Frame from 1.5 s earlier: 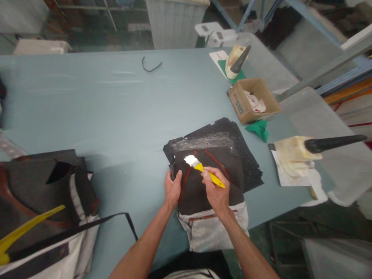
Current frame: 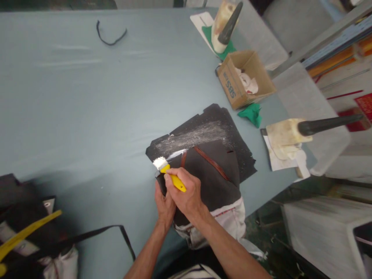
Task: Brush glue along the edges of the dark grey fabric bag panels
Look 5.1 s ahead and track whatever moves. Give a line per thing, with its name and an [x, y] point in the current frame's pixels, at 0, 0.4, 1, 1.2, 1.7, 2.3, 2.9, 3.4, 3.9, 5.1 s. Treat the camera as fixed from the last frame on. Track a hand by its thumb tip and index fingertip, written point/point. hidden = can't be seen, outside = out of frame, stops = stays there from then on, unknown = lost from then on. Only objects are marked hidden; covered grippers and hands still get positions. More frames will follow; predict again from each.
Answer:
yellow-handled glue brush: [168, 172] [164, 173] [181, 163] [169, 168] [170, 167] [208, 155] [203, 159] [201, 160] [191, 162] [235, 146]
dark grey bag panel with white lining: [206, 190] [206, 190] [205, 190] [205, 189] [202, 190] stops
right hand: [171, 174]/[167, 175] [169, 173]/[165, 174] [179, 164]/[177, 166] [173, 164]/[171, 168] [171, 166]/[169, 170] [205, 155]/[202, 157] [208, 158]/[204, 160] [201, 161]/[197, 163] [190, 163]/[187, 166] [235, 146]/[230, 148]

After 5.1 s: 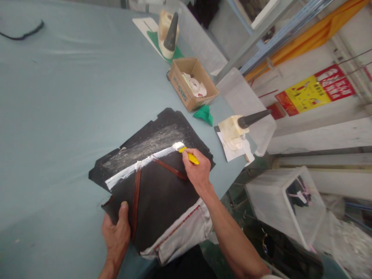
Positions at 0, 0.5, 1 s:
yellow-handled glue brush: [185, 152] [190, 149] [161, 164]
right hand: [184, 152]/[182, 154] [191, 148]/[189, 149] [163, 162]/[160, 165]

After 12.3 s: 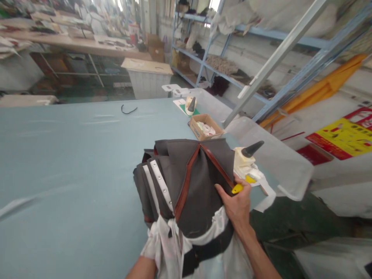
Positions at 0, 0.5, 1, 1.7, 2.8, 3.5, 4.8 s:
yellow-handled glue brush: [242, 184] [226, 183] [225, 185] [235, 170] [229, 175] [232, 176] [233, 158]
stack of dark grey bag panels: [192, 209] [186, 205] [185, 205] [190, 204] [189, 203] [186, 198] [188, 193]
right hand: [217, 184]/[234, 181] [208, 185]/[218, 182] [206, 189]/[214, 186] [212, 183]/[222, 179] [212, 185]/[217, 186] [243, 185]/[234, 181] [233, 159]/[230, 159]

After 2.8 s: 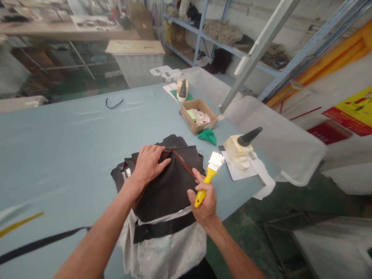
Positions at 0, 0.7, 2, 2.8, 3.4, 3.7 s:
yellow-handled glue brush: [209, 177] [209, 180] [215, 157] [213, 157] [210, 158] [223, 157]
stack of dark grey bag panels: [164, 209] [162, 204] [164, 198] [163, 199] stops
left hand: [168, 159]/[165, 150] [169, 161]/[176, 159] [169, 160]/[184, 152] [167, 161]/[182, 150] stops
right hand: [189, 189]/[195, 190] [220, 193]/[212, 186] [214, 159]/[211, 158] [213, 157]/[210, 158] [215, 156]/[213, 158] [223, 156]/[221, 157]

